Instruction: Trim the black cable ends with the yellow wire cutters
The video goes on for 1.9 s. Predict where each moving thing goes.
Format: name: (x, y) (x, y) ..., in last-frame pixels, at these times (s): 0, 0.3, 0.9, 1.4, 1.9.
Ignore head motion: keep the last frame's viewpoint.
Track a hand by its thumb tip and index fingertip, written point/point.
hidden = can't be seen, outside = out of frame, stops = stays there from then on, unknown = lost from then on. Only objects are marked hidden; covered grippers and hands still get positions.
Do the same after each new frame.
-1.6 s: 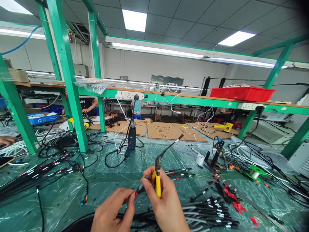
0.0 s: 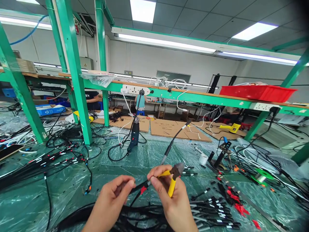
yellow wire cutters: (172, 177) (168, 173) (160, 179) (150, 180) (148, 170)
black cable with gray section: (154, 174) (151, 171) (147, 171) (139, 174) (127, 171)
left hand: (134, 181)/(136, 185) (143, 192)/(147, 203) (142, 188)/(145, 187) (141, 181)/(146, 173) (128, 169)/(137, 178)
right hand: (154, 179)/(154, 178) (152, 176)/(153, 171) (144, 181)/(147, 182) (136, 183)/(140, 182) (133, 179)/(136, 176)

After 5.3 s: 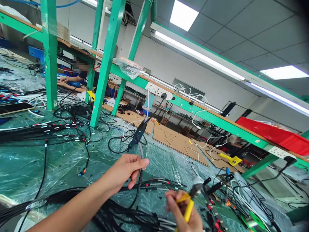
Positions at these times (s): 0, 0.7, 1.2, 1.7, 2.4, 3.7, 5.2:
yellow wire cutters: (189, 203) (154, 188) (156, 190) (176, 194) (181, 191) (193, 202) (156, 185)
black cable with gray section: (141, 164) (136, 161) (141, 162) (143, 177) (157, 196) (161, 199) (145, 190)
left hand: (150, 160)/(143, 171) (145, 159)/(133, 165) (149, 160)/(137, 169) (149, 179)/(146, 195) (147, 207)/(153, 212) (155, 207)/(156, 212) (144, 198)/(147, 212)
right hand: (165, 194)/(170, 197) (135, 189)/(139, 187) (139, 188)/(141, 189) (159, 188)/(159, 190) (168, 183)/(168, 186) (174, 189)/(176, 190) (151, 179)/(146, 187)

